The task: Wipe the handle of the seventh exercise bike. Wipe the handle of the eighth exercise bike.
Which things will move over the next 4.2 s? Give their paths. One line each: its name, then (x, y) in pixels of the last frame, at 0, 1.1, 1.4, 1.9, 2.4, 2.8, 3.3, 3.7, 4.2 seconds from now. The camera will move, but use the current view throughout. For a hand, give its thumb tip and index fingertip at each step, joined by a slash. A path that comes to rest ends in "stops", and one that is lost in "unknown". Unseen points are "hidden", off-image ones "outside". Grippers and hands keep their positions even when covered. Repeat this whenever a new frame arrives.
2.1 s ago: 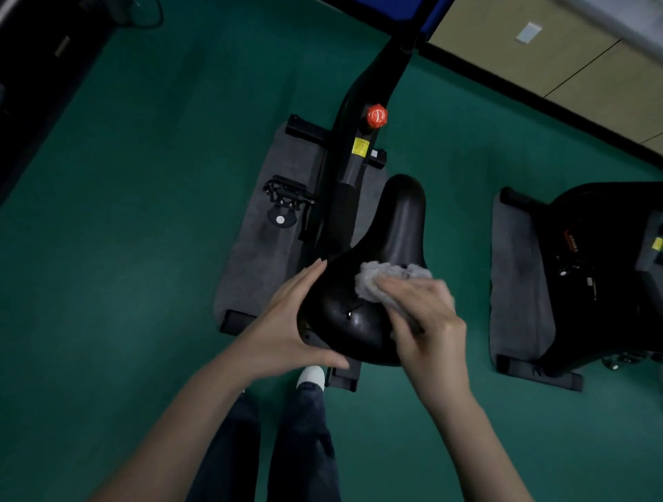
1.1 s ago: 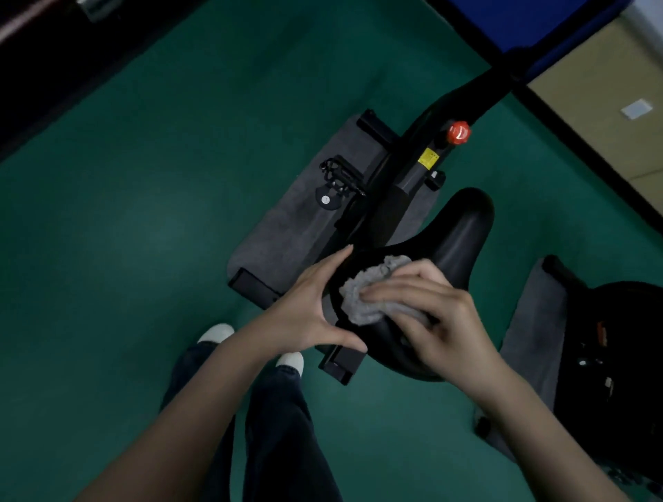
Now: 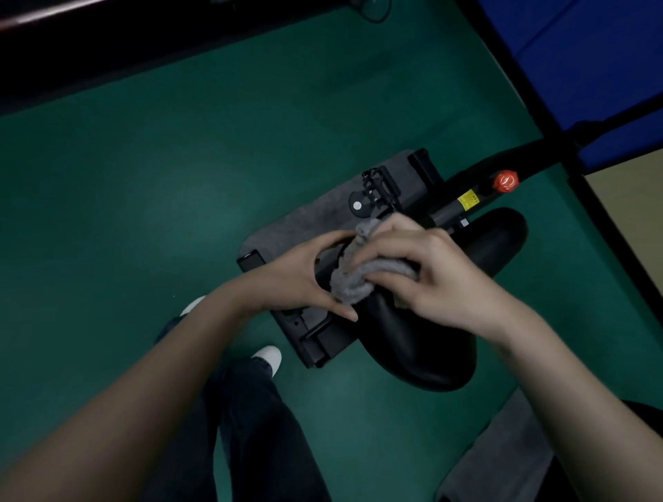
small gray cleaning cloth: (360, 267) hidden hidden hidden (337, 260) (340, 338) outside outside hidden
left hand: (355, 316)/(362, 237) (347, 309)/(387, 230) (342, 281)/(385, 231) (343, 268)/(386, 232) (344, 256)/(383, 228) (322, 251)/(354, 236) (284, 392)/(325, 358) outside outside

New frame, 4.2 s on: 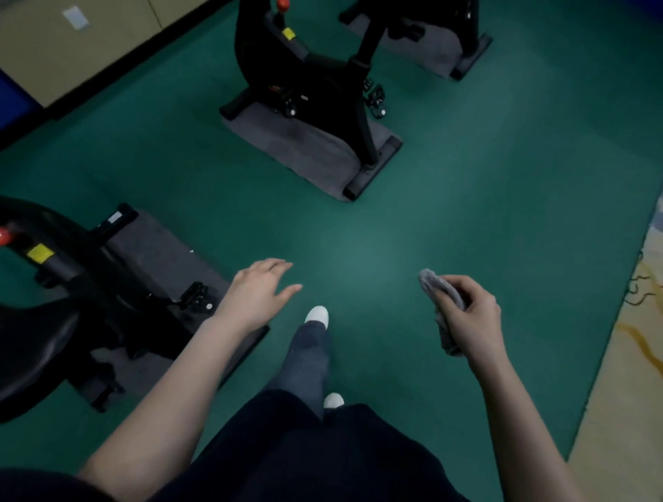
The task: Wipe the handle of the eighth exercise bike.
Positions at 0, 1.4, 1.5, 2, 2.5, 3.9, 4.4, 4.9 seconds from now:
small gray cleaning cloth: (442, 300) (562, 16) (550, 6) outside outside outside outside outside
left hand: (300, 283)/(290, 260) (465, 46)/(445, 45) (460, 39)/(439, 39) outside outside outside outside outside
right hand: (430, 280)/(433, 287) (557, 15)/(555, 16) (546, 6)/(543, 7) outside outside outside outside outside

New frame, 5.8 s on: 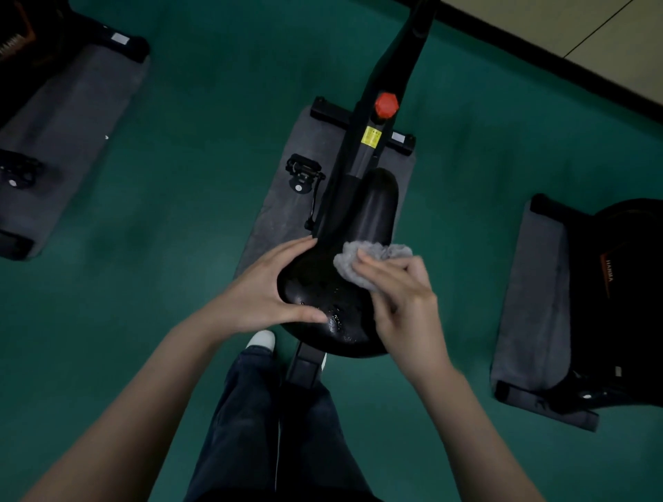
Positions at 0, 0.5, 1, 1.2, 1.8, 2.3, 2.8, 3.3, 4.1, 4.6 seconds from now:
small gray cleaning cloth: (367, 261) (398, 274) (406, 265) (415, 281) (423, 310) (396, 314) (346, 298) (280, 287) (320, 243) (269, 303)
left hand: (330, 318)/(322, 237) (330, 325)/(325, 240) (322, 327)/(325, 244) (324, 328)/(325, 245) (323, 331)/(323, 244) (293, 347)/(318, 243) (288, 336)/(303, 241) (283, 323)/(288, 247) (285, 327)/(283, 249) (287, 324)/(279, 258)
right hand: (372, 287)/(356, 262) (401, 285)/(392, 269) (399, 264)/(394, 251) (408, 275)/(403, 263) (421, 319)/(423, 301) (393, 322)/(405, 300) (337, 309)/(349, 280) (286, 303)/(275, 285) (319, 242)/(310, 237) (272, 305)/(254, 307)

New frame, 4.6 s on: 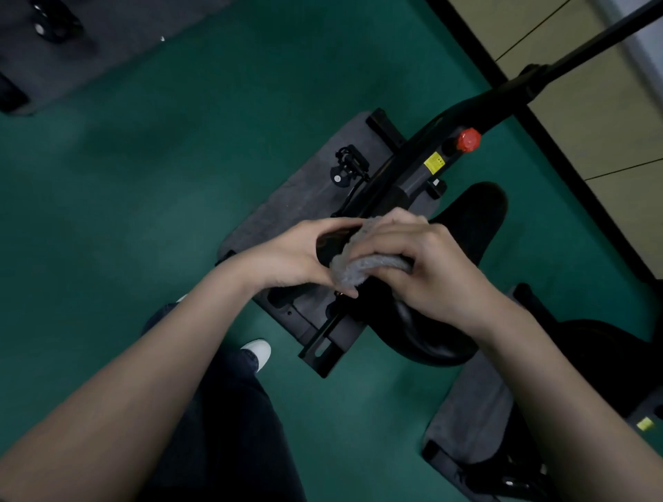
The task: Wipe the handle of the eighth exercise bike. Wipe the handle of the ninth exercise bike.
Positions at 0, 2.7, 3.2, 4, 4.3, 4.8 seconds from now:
small gray cleaning cloth: (363, 261) (340, 237) (369, 395) outside outside outside
left hand: (351, 294)/(369, 223) (346, 234)/(372, 222) (296, 266)/(310, 261) outside outside outside
right hand: (362, 265)/(345, 258) (339, 233)/(347, 235) (384, 386)/(386, 379) outside outside outside

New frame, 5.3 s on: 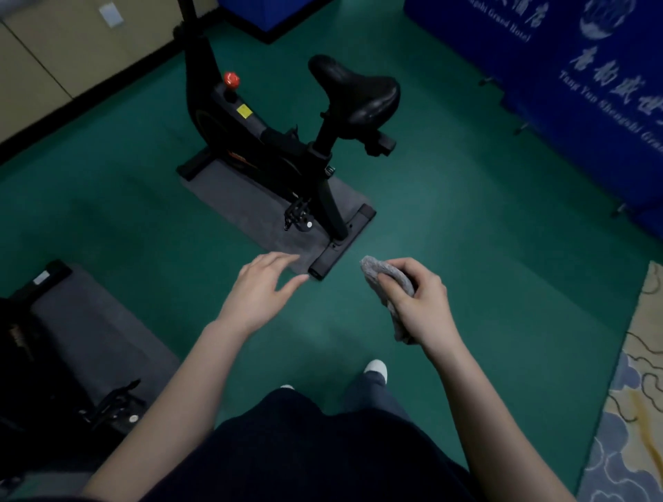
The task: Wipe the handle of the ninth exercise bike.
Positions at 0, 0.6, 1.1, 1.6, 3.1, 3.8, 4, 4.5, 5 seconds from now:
small gray cleaning cloth: (385, 286) (502, 227) (457, 117) (415, 79) (323, 66) (314, 52) (336, 55) (353, 66) (349, 92)
left hand: (305, 274)/(298, 253) (401, 218)/(383, 200) (372, 129)/(354, 121) (356, 103)/(333, 108) (336, 92)/(326, 80) (337, 90)/(328, 80) (337, 91)/(328, 80) (336, 89)/(330, 76) (353, 88)/(335, 95)
right hand: (381, 274)/(378, 273) (494, 219)/(495, 216) (447, 114)/(450, 108) (408, 80)/(407, 75) (327, 67)/(319, 66) (314, 56)/(312, 53) (336, 59)/(335, 60) (355, 67)/(345, 65) (355, 92)/(341, 90)

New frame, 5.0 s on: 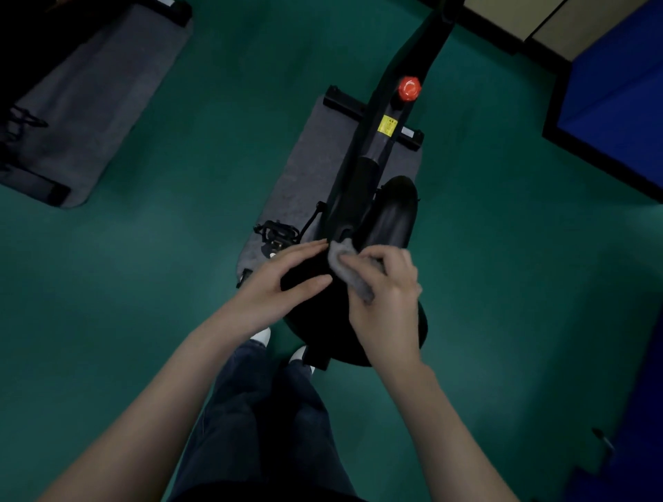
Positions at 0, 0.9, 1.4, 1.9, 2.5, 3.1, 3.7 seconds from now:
small gray cleaning cloth: (350, 269) (419, 302) (424, 295) (430, 321) (400, 335) (324, 296) (307, 302)
left hand: (333, 279)/(333, 245) (337, 290)/(334, 251) (338, 295)/(338, 251) (345, 310)/(339, 251) (324, 330)/(334, 246) (296, 342)/(325, 246) (295, 339)/(311, 243)
right hand: (358, 280)/(345, 254) (419, 303)/(415, 289) (414, 287)/(409, 286) (429, 320)/(427, 307) (389, 342)/(407, 318) (323, 308)/(327, 284) (317, 308)/(304, 286)

